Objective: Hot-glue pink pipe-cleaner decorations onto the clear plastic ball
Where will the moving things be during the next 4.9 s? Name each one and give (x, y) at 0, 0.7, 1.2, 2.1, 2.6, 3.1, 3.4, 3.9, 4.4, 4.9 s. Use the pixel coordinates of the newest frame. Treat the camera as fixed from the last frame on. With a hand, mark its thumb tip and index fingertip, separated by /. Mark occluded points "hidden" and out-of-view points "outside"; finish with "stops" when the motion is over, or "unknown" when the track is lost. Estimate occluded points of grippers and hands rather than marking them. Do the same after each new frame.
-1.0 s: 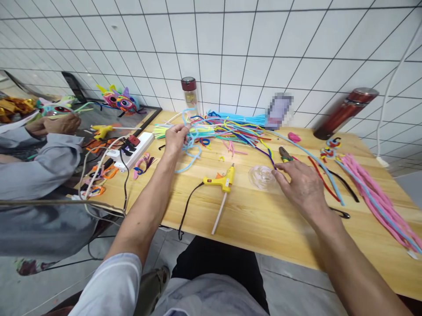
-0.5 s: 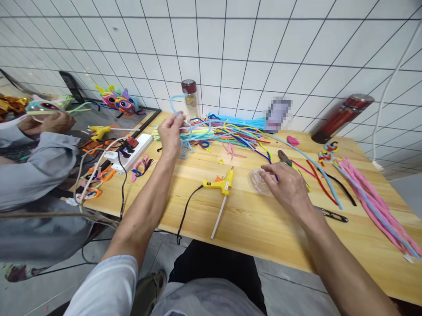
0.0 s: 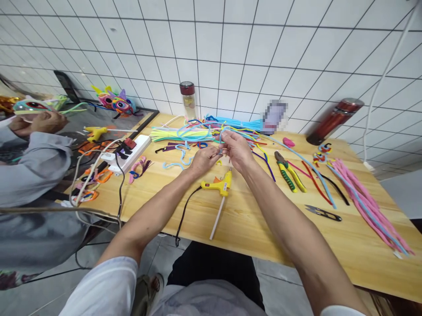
light blue pipe cleaner: (208, 133) (303, 138) (245, 212) (240, 214) (247, 209) (242, 203) (262, 200) (255, 195) (254, 196) (256, 192)
left hand: (221, 154)/(220, 157) (206, 127)/(208, 129) (269, 160)/(262, 162) (252, 158)/(243, 159) (244, 152)/(236, 157) (247, 151)/(238, 162) (245, 152)/(230, 163) (237, 148)/(223, 160) (249, 162)/(235, 172) (250, 163)/(239, 174)
right hand: (217, 131)/(220, 135) (297, 141)/(288, 141) (266, 174)/(262, 189) (245, 168)/(242, 185) (240, 168)/(237, 183) (242, 168)/(236, 179) (242, 174)/(238, 187) (239, 175)/(234, 186) (242, 174)/(237, 184) (246, 173)/(239, 183)

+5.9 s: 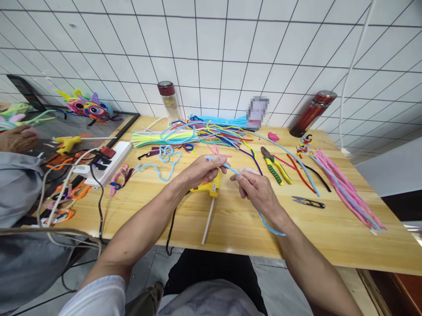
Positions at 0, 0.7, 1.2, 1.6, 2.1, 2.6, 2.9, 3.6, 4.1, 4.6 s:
light blue pipe cleaner: (247, 190) (247, 189) (241, 180) (233, 182) (232, 174) (227, 168) (227, 168) (223, 156) (216, 150) (205, 145)
left hand: (231, 159)/(226, 170) (223, 151)/(218, 166) (235, 164)/(225, 174) (231, 167)/(218, 172) (235, 169)/(226, 173) (234, 166)/(221, 171) (233, 166)/(222, 172) (235, 164)/(226, 173) (228, 154)/(223, 163) (218, 148)/(217, 156)
right hand: (235, 174)/(229, 183) (235, 174)/(230, 184) (232, 174)/(231, 186) (228, 182)/(229, 195) (231, 178)/(232, 187) (231, 178)/(226, 185) (230, 176)/(230, 187) (231, 177)/(225, 186) (227, 178)/(225, 185) (224, 181)/(221, 191)

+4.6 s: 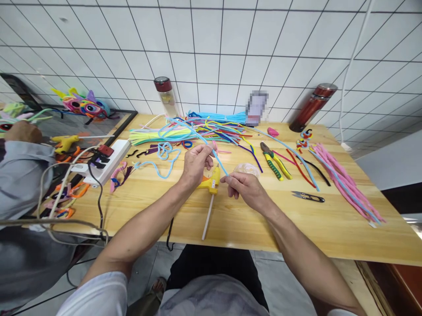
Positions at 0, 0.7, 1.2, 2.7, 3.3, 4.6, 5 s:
light blue pipe cleaner: (204, 140) (199, 139) (200, 139) (208, 141) (219, 153) (236, 176) (241, 188)
left hand: (217, 143)/(215, 152) (208, 138)/(207, 146) (208, 138)/(207, 146) (225, 151)/(224, 161) (230, 156)/(224, 168) (228, 151)/(225, 163) (231, 153)/(225, 163)
right hand: (223, 177)/(220, 186) (223, 179)/(217, 173) (238, 164)/(224, 178) (224, 172)/(223, 185) (225, 169)/(227, 184) (233, 176)/(230, 185) (236, 190)/(235, 202)

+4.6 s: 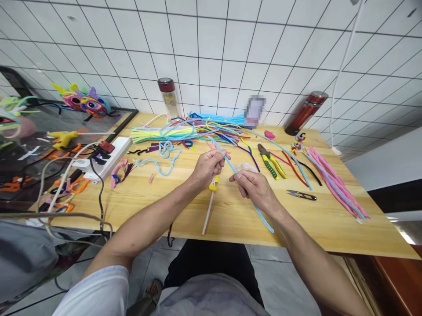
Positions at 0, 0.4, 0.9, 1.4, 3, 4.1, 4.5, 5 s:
light blue pipe cleaner: (236, 173) (241, 185) (256, 195) (287, 196) hidden hidden hidden hidden
short black pipe-cleaner piece: (133, 152) (133, 152) (133, 152) (133, 152) (133, 152) (142, 139) (145, 134) (168, 135)
left hand: (229, 149)/(226, 161) (232, 152)/(226, 161) (236, 156)/(232, 162) (234, 156)/(235, 168) (226, 148)/(226, 160) unknown
right hand: (234, 173)/(229, 183) (236, 187)/(234, 198) (246, 195)/(240, 207) (280, 197)/(275, 195) (286, 162)/(286, 157) (257, 169)/(258, 168) stops

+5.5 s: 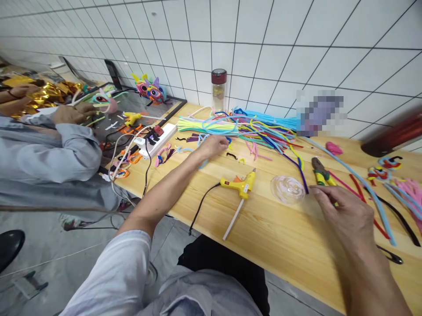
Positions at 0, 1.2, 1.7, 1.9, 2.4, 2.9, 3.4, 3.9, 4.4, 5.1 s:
light blue pipe cleaner: (200, 166) (200, 166) (200, 166) (200, 166) (196, 165) (193, 139) (215, 140) (218, 130) (226, 132) (287, 161)
short black pipe-cleaner piece: (181, 139) hidden (236, 150) (231, 151) (231, 151) (231, 151) (231, 151) (231, 151) hidden hidden
right hand: (314, 189)/(311, 189) (311, 191)/(310, 189) (312, 189)/(309, 190) (313, 191)/(310, 190) (310, 192)/(309, 189) (312, 191)/(310, 189) (291, 185)/(288, 185) (242, 156)/(239, 159) (231, 144)/(232, 145) (280, 155)/(284, 160)

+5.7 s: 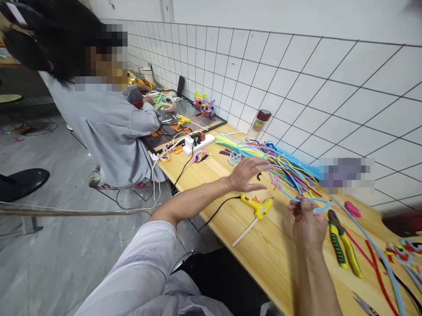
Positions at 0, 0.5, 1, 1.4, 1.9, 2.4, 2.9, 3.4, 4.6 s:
light blue pipe cleaner: (303, 202) (291, 194) (289, 193) (299, 184) (340, 170) (320, 168) (320, 172) (340, 168) (353, 169)
left hand: (266, 187)/(270, 168) (265, 176)/(267, 178) (269, 195)/(274, 188) (274, 183)/(270, 185) (298, 191)/(290, 184) (282, 175)/(273, 180) (284, 175)/(279, 182) (288, 178)/(277, 185) (292, 187)/(277, 190)
right hand: (302, 196)/(297, 198) (295, 196)/(292, 200) (290, 196)/(287, 198) (304, 189)/(296, 189) (316, 167)/(304, 169) (308, 165)/(300, 169) (303, 167)/(296, 170) (327, 165)/(310, 169) (344, 164)/(321, 173)

